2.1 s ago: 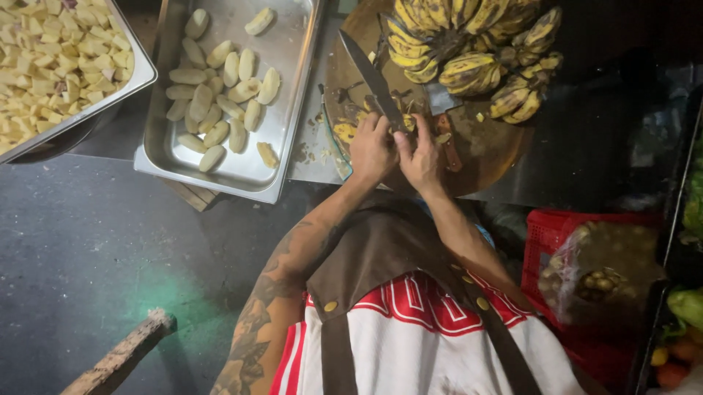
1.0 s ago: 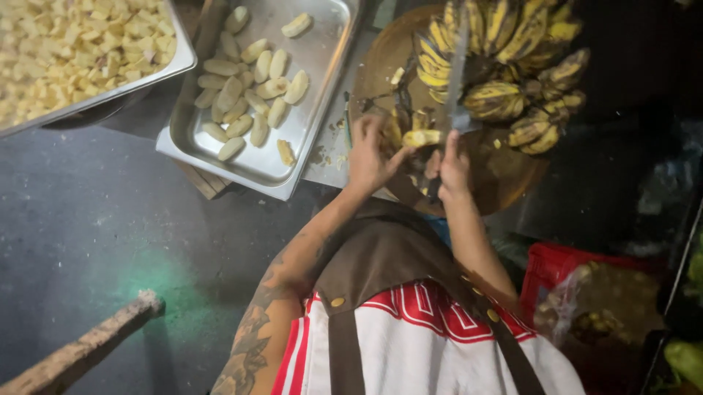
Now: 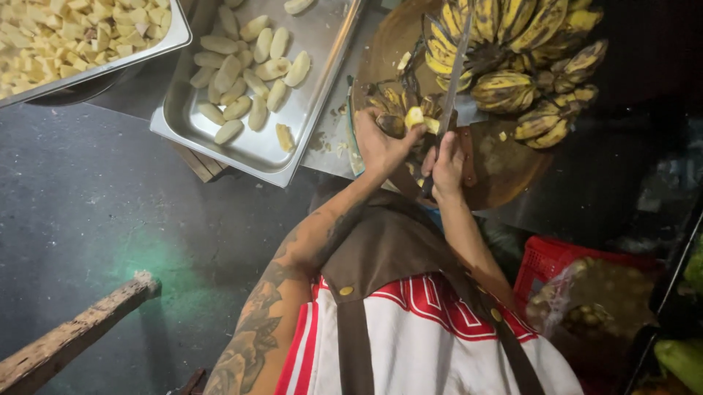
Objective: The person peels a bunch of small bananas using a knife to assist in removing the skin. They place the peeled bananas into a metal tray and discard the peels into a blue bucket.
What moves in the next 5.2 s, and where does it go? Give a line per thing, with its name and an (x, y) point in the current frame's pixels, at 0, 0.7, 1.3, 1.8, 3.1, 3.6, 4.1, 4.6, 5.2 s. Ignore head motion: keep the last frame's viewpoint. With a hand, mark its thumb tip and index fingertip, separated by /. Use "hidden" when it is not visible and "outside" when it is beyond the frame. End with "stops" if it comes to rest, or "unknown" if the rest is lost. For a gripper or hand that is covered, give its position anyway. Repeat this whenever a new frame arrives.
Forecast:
long kitchen knife with black handle: (449, 104) (455, 111) (464, 103) (456, 116) (459, 101) (448, 106) (447, 107) (426, 117) (428, 101)
small bunch of bananas: (404, 115) (403, 115) (422, 112) (425, 114) (421, 111) (407, 114) (405, 117) (434, 117) (431, 115)
left hand: (420, 127)/(379, 112) (418, 132)/(392, 106) (430, 143)/(443, 119) (434, 140)/(436, 112) (435, 138)/(433, 114) (409, 139)/(397, 118) (393, 130)/(375, 108) (431, 136)/(426, 130) (433, 140)/(434, 134)
right hand: (456, 134)/(431, 163) (461, 139)/(429, 170) (465, 136)/(456, 131) (450, 147)/(462, 123) (473, 122)/(450, 161) (457, 129)/(436, 165) (455, 133)/(433, 127) (440, 156)/(457, 121) (437, 138)/(449, 118)

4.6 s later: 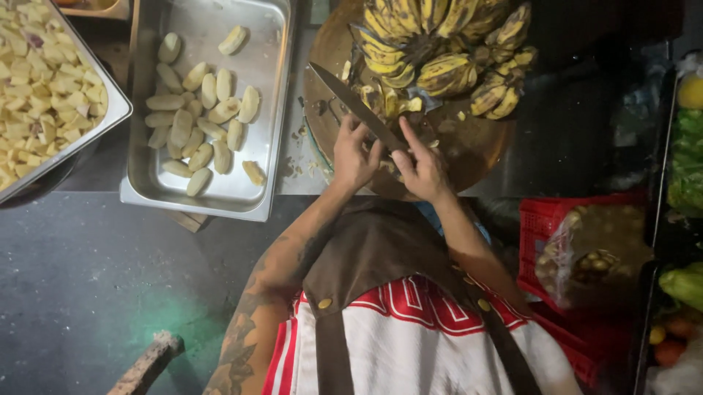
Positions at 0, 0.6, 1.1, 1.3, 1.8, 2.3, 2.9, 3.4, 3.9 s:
long kitchen knife with black handle: (371, 122) (371, 105) (414, 92) (451, 99) (466, 130) (483, 148) (466, 144) (463, 134) (421, 130)
small bunch of bananas: (381, 118) (378, 118) (372, 117) (370, 136) (371, 121) (388, 100) (392, 115) (368, 125) (376, 119)
left hand: (384, 138)/(378, 133) (387, 140)/(385, 135) (372, 138)/(358, 119) (367, 162)/(357, 141) (397, 160)/(399, 125) (376, 116)/(375, 119) (352, 95)/(363, 114) (362, 149)/(353, 144) (412, 158)/(416, 141)
right hand: (397, 155)/(402, 117) (390, 137)/(397, 115) (428, 117)/(401, 126) (467, 124)/(443, 172) (478, 152)/(450, 194) (490, 172)/(461, 215) (472, 172)/(452, 209) (470, 165)/(450, 207) (430, 168)/(422, 203)

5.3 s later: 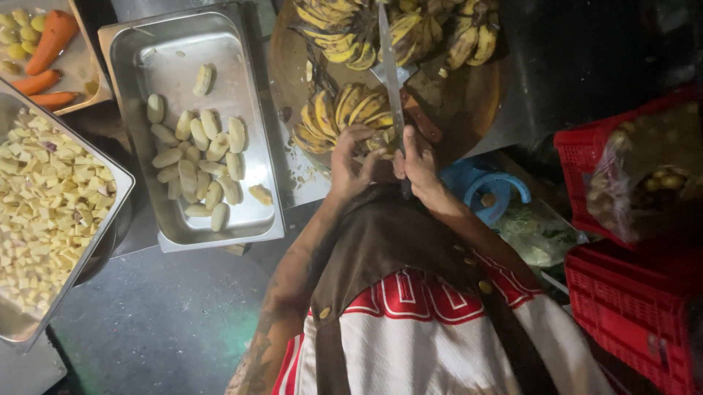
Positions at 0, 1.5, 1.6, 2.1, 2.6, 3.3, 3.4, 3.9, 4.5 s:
long kitchen knife with black handle: (394, 101) (386, 102) (383, 97) (386, 97) (386, 91) (371, 106) (369, 103) (367, 95) (371, 87)
small bunch of bananas: (346, 121) (337, 124) (337, 123) (332, 127) (328, 132) (329, 131) (327, 131) stops
left hand: (384, 149)/(373, 133) (386, 138)/(378, 121) (386, 140)/(379, 125) (373, 149)/(364, 133) (368, 152)/(358, 135) (365, 131)/(357, 117) (364, 131)/(356, 117) (370, 141)/(357, 117) (359, 144)/(351, 120)
right hand: (415, 126)/(399, 169) (404, 127)/(397, 173) (403, 122)/(392, 167) (404, 119)/(390, 166) (405, 112)/(387, 101) (390, 131)/(386, 176) (389, 128)/(384, 173) (387, 113)/(384, 151) (391, 116)/(380, 153)

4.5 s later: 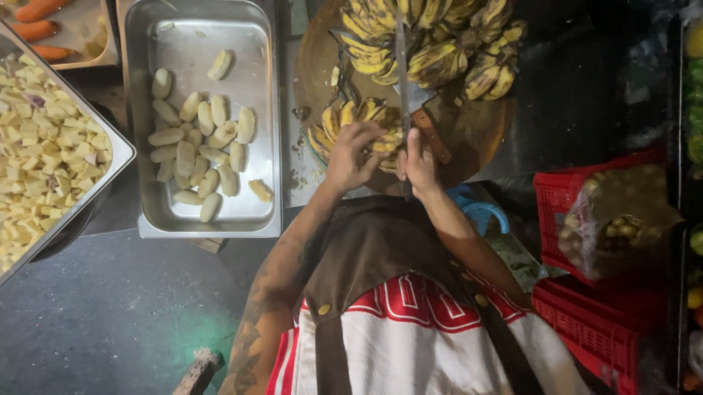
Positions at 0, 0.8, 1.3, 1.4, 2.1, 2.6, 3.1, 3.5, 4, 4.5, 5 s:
long kitchen knife with black handle: (404, 101) (404, 108) (370, 109) (373, 107) (379, 103) (388, 97) (393, 116) (347, 118) (338, 91) (377, 95) (404, 118)
small bunch of bananas: (355, 132) (359, 132) (359, 131) (359, 131) (355, 132) (355, 131) (365, 136) (361, 133) (352, 133) (354, 135) (368, 138)
left hand: (387, 151)/(384, 127) (387, 145)/(378, 121) (382, 140)/(376, 119) (382, 140)/(377, 118) (377, 147)/(372, 123) (372, 145)/(346, 108) (370, 134)/(351, 114) (359, 138)/(347, 120) (361, 141)/(348, 124) (344, 137)/(322, 125) (333, 127)/(332, 113)
right hand: (419, 131)/(401, 164) (419, 135)/(395, 172) (391, 144)/(391, 136) (389, 140)/(390, 125) (396, 123)/(386, 166) (406, 122)/(391, 166) (412, 143)/(403, 184) (363, 148)/(367, 127) (357, 122)/(360, 120) (390, 113)/(384, 142) (422, 144)/(413, 184)

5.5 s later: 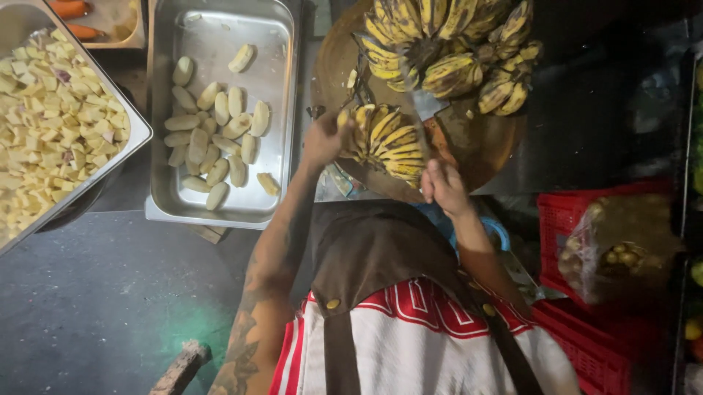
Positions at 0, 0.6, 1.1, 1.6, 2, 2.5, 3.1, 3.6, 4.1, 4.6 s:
long kitchen knife with black handle: (420, 129) (339, 134) (332, 119) (367, 96) (548, 137) (529, 154) (534, 126) (552, 135) (542, 145) (542, 145)
small bunch of bananas: (381, 140) (383, 140) (378, 141) (377, 137) (389, 139) (392, 134) (400, 136) (394, 143) (429, 142) (386, 166)
left hand: (365, 122)/(361, 118) (350, 149)/(337, 137) (355, 153)/(341, 138) (349, 151)/(335, 137) (357, 129)/(342, 114) (432, 178)/(439, 170) (443, 194)/(442, 171) (444, 175)/(454, 155) (406, 137)/(405, 101) (337, 139)/(331, 127)
right hand: (434, 158)/(427, 197) (357, 155)/(359, 129) (349, 135)/(351, 138) (392, 132)/(378, 131) (542, 170)/(492, 203) (526, 185)/(522, 176) (519, 164)/(543, 154) (549, 147)/(566, 144) (452, 168)/(471, 131) (426, 172)/(443, 145)

